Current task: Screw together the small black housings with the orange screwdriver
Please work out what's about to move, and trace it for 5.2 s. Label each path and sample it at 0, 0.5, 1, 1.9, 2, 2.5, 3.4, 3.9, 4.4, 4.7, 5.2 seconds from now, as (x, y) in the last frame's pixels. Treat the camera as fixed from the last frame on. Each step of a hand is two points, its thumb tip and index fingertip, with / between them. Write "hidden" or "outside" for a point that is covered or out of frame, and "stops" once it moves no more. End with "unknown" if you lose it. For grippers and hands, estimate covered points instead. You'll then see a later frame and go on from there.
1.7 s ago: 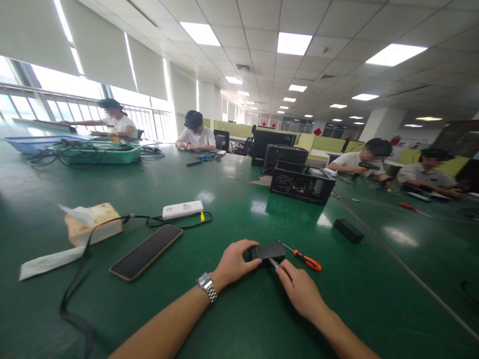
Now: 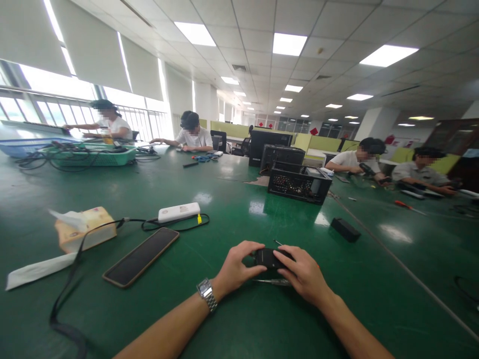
small black housing: (272, 259) (372, 254) (370, 253) (379, 260) stops
small black housing: (345, 229) (345, 229) (345, 229) (334, 226) (333, 226) (268, 262) (256, 253) stops
orange-handled screwdriver: (281, 244) (281, 244) (281, 244) (281, 244) (281, 244) (281, 244) (303, 252) (298, 264) (293, 265) (289, 266) (297, 260)
clear-handled tester screwdriver: (275, 282) (275, 282) (275, 282) (281, 289) (284, 299) stops
left hand: (266, 268)/(265, 248) (254, 255)/(255, 249) (256, 260)/(258, 253) (268, 290)/(265, 286) (269, 293)/(266, 291) (263, 268)/(262, 244) (255, 262)/(257, 246) (255, 262)/(256, 246) (256, 263)/(258, 247) (255, 263)/(257, 247) (252, 260)/(251, 249)
right hand: (282, 268)/(274, 252) (377, 249)/(383, 250) (363, 250)/(369, 246) unknown

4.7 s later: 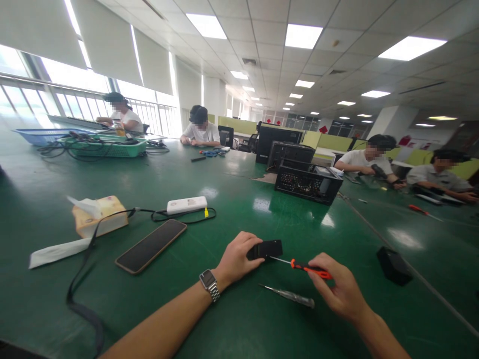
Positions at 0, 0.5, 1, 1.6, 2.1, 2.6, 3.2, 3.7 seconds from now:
small black housing: (265, 250) (264, 252) (263, 253) (263, 253) (267, 253) (271, 253) (270, 254) (299, 249)
clear-handled tester screwdriver: (290, 295) (290, 295) (290, 281) (296, 270) (291, 271) (279, 269) (278, 298) (282, 296)
left hand: (261, 260)/(263, 244) (258, 256)/(258, 245) (258, 255)/(257, 245) (258, 255)/(257, 245) (263, 259)/(262, 248) (265, 262)/(265, 245) (264, 262)/(261, 248) (271, 265)/(273, 246)
right hand: (314, 274)/(309, 268) (312, 264)/(313, 263) (299, 290)/(301, 296) (303, 278)/(307, 287) (296, 277)/(297, 284) (284, 277)/(286, 283) (286, 289)/(283, 280) (310, 259)/(305, 247)

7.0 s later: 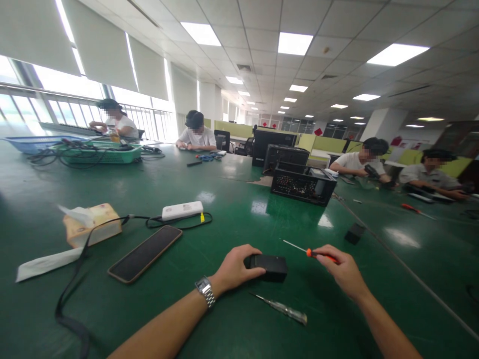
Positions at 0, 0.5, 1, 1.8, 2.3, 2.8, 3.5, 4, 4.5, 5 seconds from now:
small black housing: (268, 267) (262, 261) (265, 264) (263, 260) stops
orange-handled screwdriver: (314, 254) (309, 260) (312, 258) (302, 271) (299, 271) (301, 260) stops
clear-handled tester screwdriver: (281, 308) (281, 308) (281, 308) (281, 308) (281, 308) (281, 308) (293, 277) (295, 273) (288, 272) (276, 272)
left hand: (263, 272)/(262, 256) (261, 269)/(263, 252) (262, 274)/(266, 254) (261, 268)/(262, 251) (262, 270)/(264, 252) (257, 265)/(254, 253) (257, 262)/(254, 253) (258, 263)/(253, 254) (259, 266)/(256, 255) (261, 267)/(258, 255)
right hand: (318, 255)/(312, 255) (312, 262)/(307, 263) (322, 264)/(318, 257) (314, 266)/(313, 275) (312, 279)/(310, 269) (307, 262)/(307, 257) (302, 285)/(308, 290) (300, 281)/(305, 287) (293, 274)/(292, 279) (283, 273)/(282, 280)

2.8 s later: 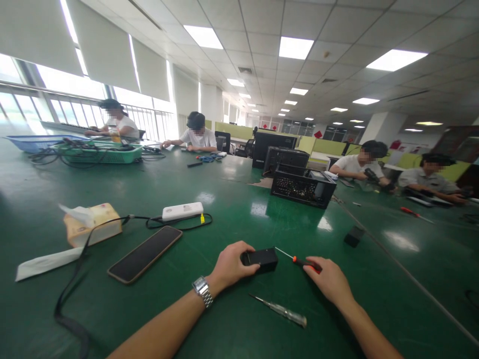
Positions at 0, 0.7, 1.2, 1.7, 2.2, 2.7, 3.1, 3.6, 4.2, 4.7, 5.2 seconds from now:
small black housing: (260, 260) (259, 260) (259, 261) (259, 262) (260, 261) (261, 262) (267, 264) (361, 241) (378, 257) (386, 266) (386, 266)
small black housing: (354, 236) (354, 236) (354, 236) (354, 236) (354, 236) (354, 236) (354, 236) (354, 236) (354, 236) (353, 234) (334, 239)
clear-handled tester screwdriver: (281, 310) (293, 278) (294, 274) (288, 273) (276, 273) (291, 278) (280, 295) (280, 295) (280, 295) (280, 295) (290, 317)
left hand: (257, 266)/(254, 254) (257, 264)/(253, 254) (257, 264)/(253, 255) (259, 267)/(256, 257) (261, 268)/(258, 256) (261, 268)/(258, 254) (264, 274)/(264, 257) (258, 262)/(260, 248) (257, 259)/(258, 251) (268, 310)/(266, 290) (272, 309)/(269, 305)
right hand: (307, 264)/(306, 259) (301, 287)/(308, 292) (300, 283)/(305, 289) (293, 276)/(292, 281) (283, 274)/(282, 282) (298, 281)/(303, 291) (286, 280)/(282, 260) (361, 247)/(369, 242) (359, 254)/(375, 251) (340, 230)/(363, 244) (337, 240)/(340, 243)

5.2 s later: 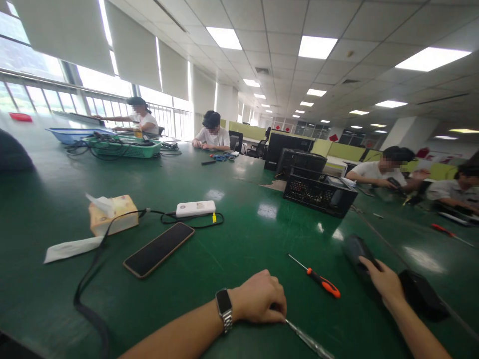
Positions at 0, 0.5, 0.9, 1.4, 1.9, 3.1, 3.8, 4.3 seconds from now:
small black housing: (361, 256) (292, 287) (285, 280) (279, 273) (281, 275) (282, 274) (273, 269) (274, 269)
orange-handled screwdriver: (316, 276) (316, 276) (321, 271) (327, 280) (329, 284) (320, 295) (320, 279) (320, 278)
clear-handled tester screwdriver: (307, 339) (313, 339) (313, 339) (313, 339) (313, 339) (313, 339) (313, 339) (302, 298)
left hand: (285, 325)/(282, 319) (280, 290)/(282, 262) (275, 282)/(276, 264) (272, 278)/(276, 259) (273, 281)/(278, 262) (274, 280)/(278, 261) (266, 269)/(266, 257) (267, 269)/(265, 257)
right hand: (358, 255)/(360, 257) (296, 300)/(292, 272) (330, 278)/(323, 271) (340, 278)/(332, 281) (344, 281)/(337, 283) (328, 298)/(332, 302) (320, 286)/(325, 287) (308, 310)/(314, 318)

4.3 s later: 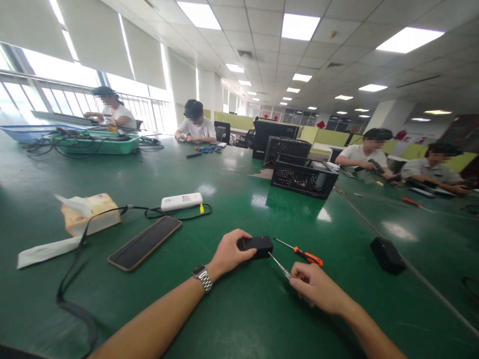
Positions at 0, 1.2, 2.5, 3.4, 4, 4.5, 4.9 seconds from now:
small black housing: (255, 247) (268, 255) (268, 251) (267, 251) (266, 253) (266, 254) (270, 262)
clear-handled tester screwdriver: (285, 271) (275, 269) (274, 266) (284, 268) (290, 275) (283, 286) (283, 286)
left hand: (254, 250)/(252, 240) (267, 263)/(267, 246) (263, 262)/(262, 246) (262, 261)/(262, 246) (264, 262)/(261, 245) (265, 265)/(263, 241) (269, 274)/(269, 241)
right hand: (291, 280)/(296, 286) (278, 274)/(280, 280) (276, 271)/(277, 275) (280, 270)/(279, 273) (292, 284)/(304, 294) (286, 268)/(283, 252) (279, 270)/(268, 253)

